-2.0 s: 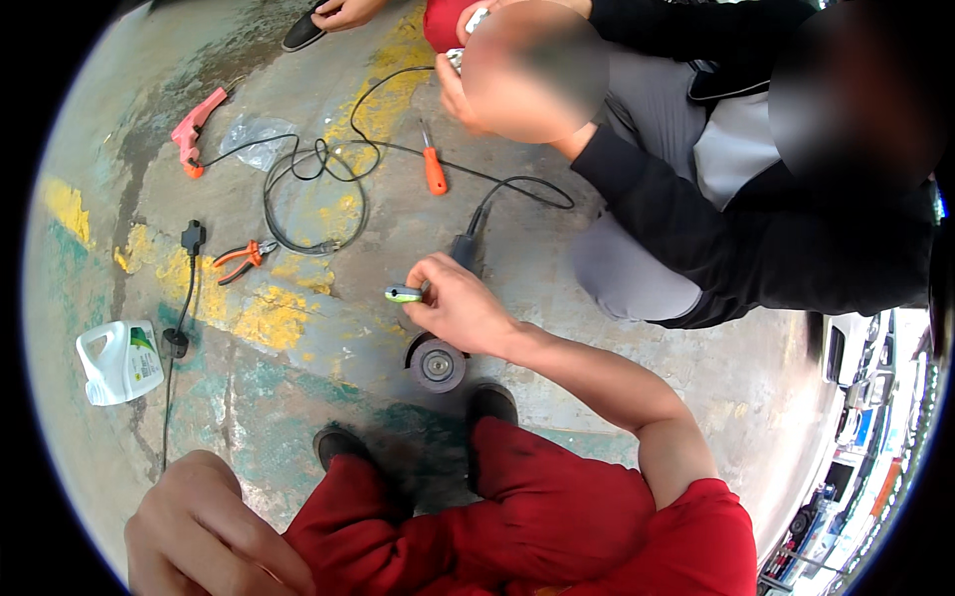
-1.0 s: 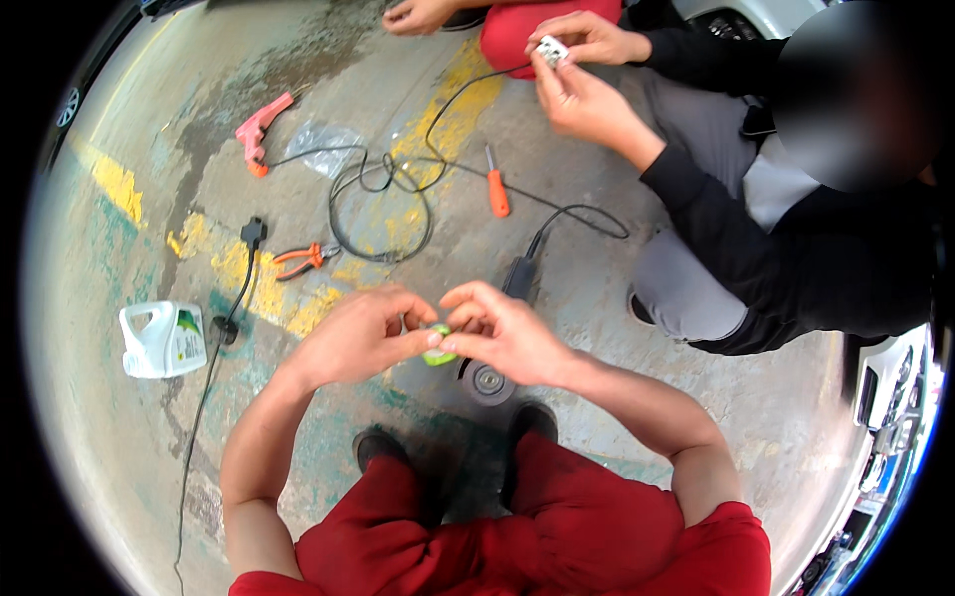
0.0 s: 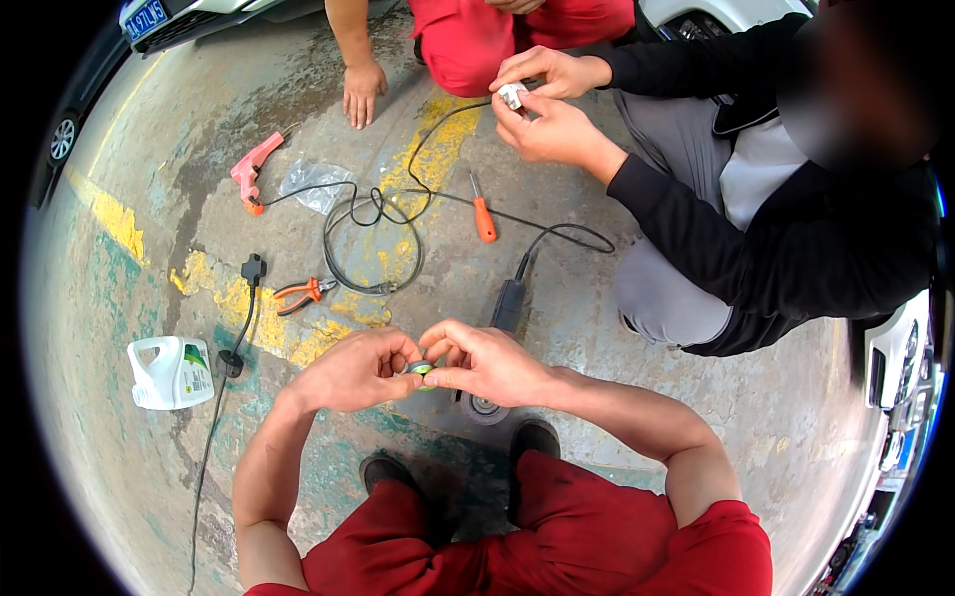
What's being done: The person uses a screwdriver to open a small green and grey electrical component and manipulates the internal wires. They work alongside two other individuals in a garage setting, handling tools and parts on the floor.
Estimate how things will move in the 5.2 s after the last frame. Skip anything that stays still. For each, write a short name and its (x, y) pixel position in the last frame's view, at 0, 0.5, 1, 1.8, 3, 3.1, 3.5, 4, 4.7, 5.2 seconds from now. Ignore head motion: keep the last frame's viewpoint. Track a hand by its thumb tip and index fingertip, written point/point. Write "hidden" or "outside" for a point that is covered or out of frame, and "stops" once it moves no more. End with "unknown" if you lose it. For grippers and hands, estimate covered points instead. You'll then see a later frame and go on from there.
green and grey electrical plug: (421, 371) (414, 369) (416, 370) (419, 369) (332, 472) (334, 471) (350, 454) (350, 468) (366, 478) (373, 481)
left hand: (416, 388)/(408, 368) (410, 387)/(404, 369) (410, 385)/(403, 368) (411, 377)/(403, 363) (342, 496)/(331, 487) (337, 490)/(328, 482) (352, 474)/(344, 471) (352, 482)/(342, 482) (369, 495)/(361, 492) (374, 501)/(362, 502)
right hand: (430, 380)/(425, 346) (425, 381)/(421, 348) (425, 379)/(420, 348) (434, 324)/(434, 291) (394, 323)/(382, 289) (391, 327)/(377, 293) (409, 310)/(400, 277) (440, 227)/(458, 180) (408, 226)/(407, 198) (395, 334)/(383, 311)

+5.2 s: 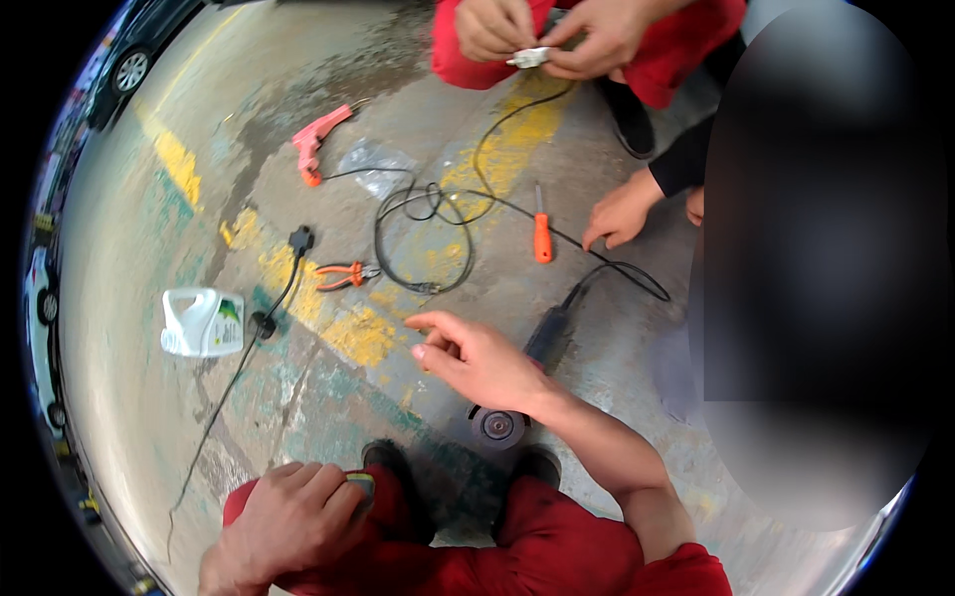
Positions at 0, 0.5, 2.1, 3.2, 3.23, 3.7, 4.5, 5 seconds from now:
green and grey electrical plug: (360, 490) (374, 489) stops
left hand: (356, 507)/(344, 507) (358, 511)/(359, 493) stops
right hand: (416, 355)/(411, 326) (391, 509)/(366, 460) (396, 502)/(381, 469) stops

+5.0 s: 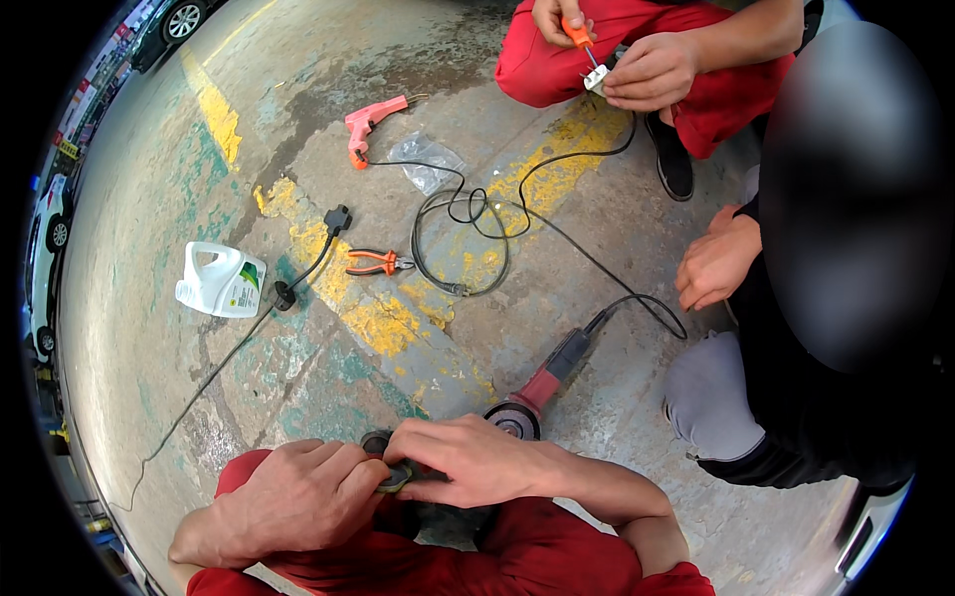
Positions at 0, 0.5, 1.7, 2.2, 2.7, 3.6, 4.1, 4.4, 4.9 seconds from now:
green and grey electrical plug: (395, 475) (421, 427) (453, 415) (456, 416) (457, 417) (401, 480) (347, 498) (338, 495) (370, 500)
left hand: (373, 494)/(375, 476) (393, 366)/(391, 338) (589, 61)/(579, 66) (581, 59)/(570, 62) (581, 58)/(571, 64) (385, 538)/(353, 477) (354, 516)/(322, 484) (347, 516)/(318, 483) (372, 514)/(340, 497)
right hand: (405, 495)/(396, 461) (431, 447)/(425, 414) (464, 440)/(455, 404) (469, 440)/(460, 404) (468, 439)/(459, 405) (417, 501)/(395, 459) (369, 522)/(346, 482) (359, 523)/(341, 481) (397, 513)/(368, 480)

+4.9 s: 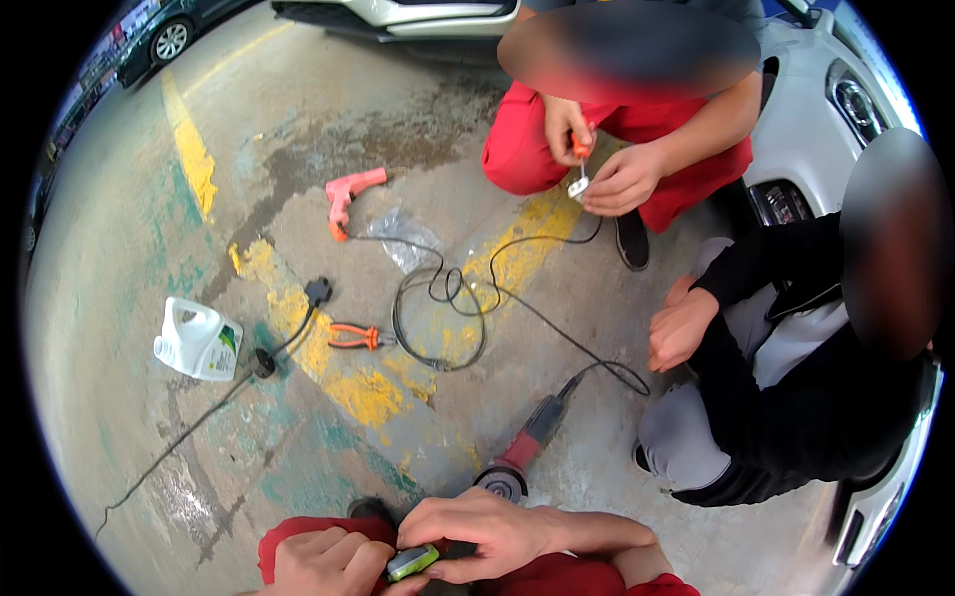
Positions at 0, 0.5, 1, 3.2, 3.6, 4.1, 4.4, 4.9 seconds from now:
green and grey electrical plug: (412, 562) outside outside (439, 579) stops
left hand: (417, 573)/(387, 563) outside outside (436, 595)/(433, 546) (446, 589)/(426, 544) stops
right hand: (433, 570)/(407, 544) outside/(437, 579) outside/(440, 576) (442, 556)/(422, 550) (451, 560)/(431, 551) stops

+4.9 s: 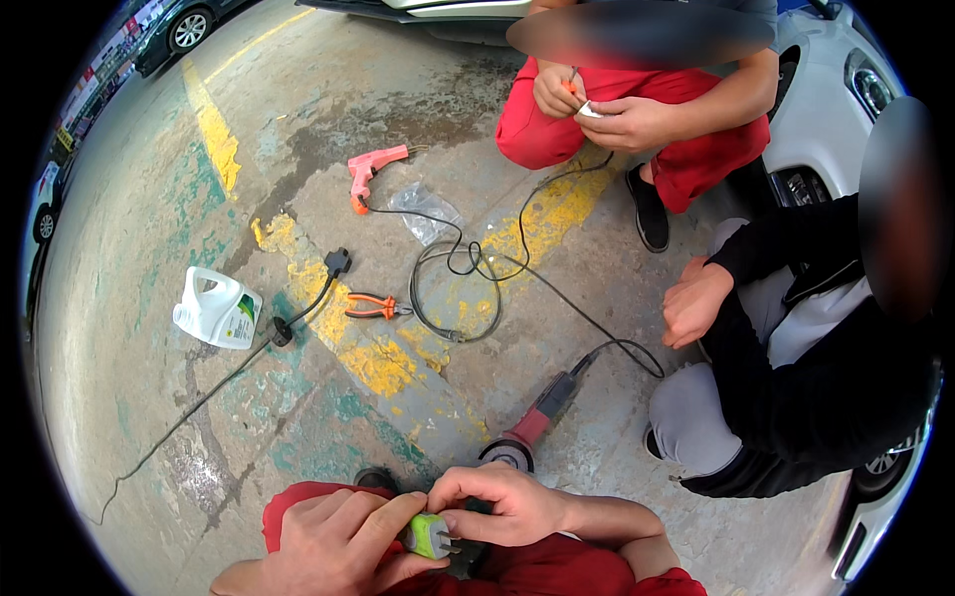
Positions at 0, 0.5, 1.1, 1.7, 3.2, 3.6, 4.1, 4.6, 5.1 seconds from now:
green and grey electrical plug: (428, 536) (430, 538) (430, 539) (425, 537) (443, 521) (432, 500) (420, 514) (398, 539) (387, 539)
left hand: (436, 555)/(416, 503) (437, 556)/(419, 504) (438, 558)/(419, 505) (434, 556)/(413, 506) (431, 553)/(393, 500) (413, 537)/(378, 483) (423, 550)/(375, 503) (431, 566)/(391, 508) (429, 568)/(383, 511)
right hand: (441, 522)/(429, 509) (443, 522)/(429, 509) (443, 524)/(431, 510) (438, 521)/(427, 510) (459, 514)/(450, 498) (447, 499)/(444, 482) (446, 524)/(430, 506) (424, 535)/(421, 522) (419, 536)/(417, 522)

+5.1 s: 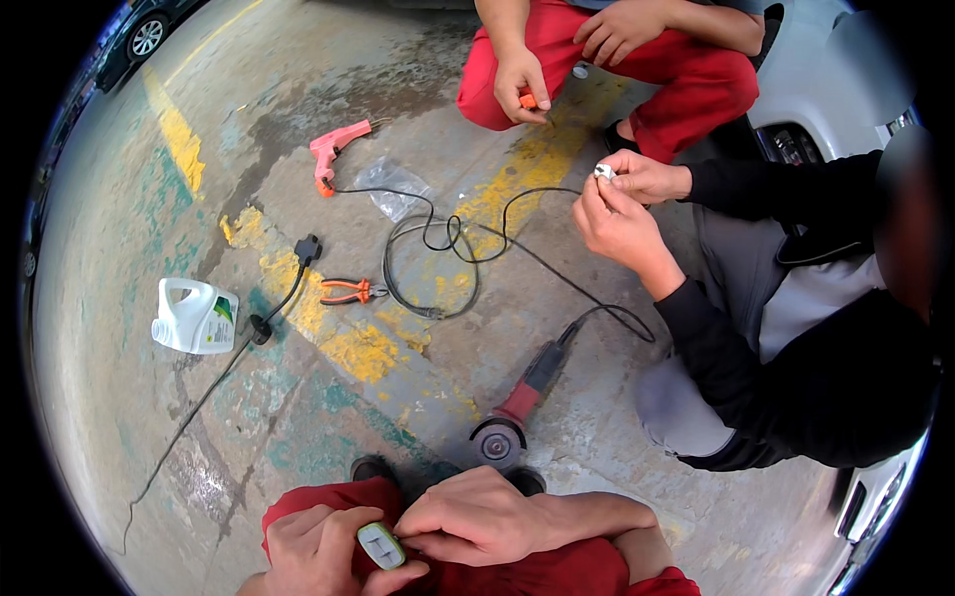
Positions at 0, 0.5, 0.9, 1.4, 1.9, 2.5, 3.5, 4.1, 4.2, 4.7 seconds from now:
green and grey electrical plug: (380, 545) (383, 540) (397, 532) (438, 503) (445, 496) (398, 537) (382, 531) stops
left hand: (427, 568)/(373, 517) (426, 561)/(374, 513) (435, 553)/(387, 507) (443, 546)/(392, 510) (446, 544)/(388, 513) (427, 554)/(377, 511) (423, 548)/(379, 502) (423, 549)/(367, 500) (423, 548)/(366, 500) unknown
right hand: (412, 539)/(407, 528) (413, 538)/(408, 526) (423, 532)/(418, 519) (462, 498)/(456, 487) (469, 489)/(462, 477) (419, 530)/(413, 521) (411, 529)/(406, 515) stops

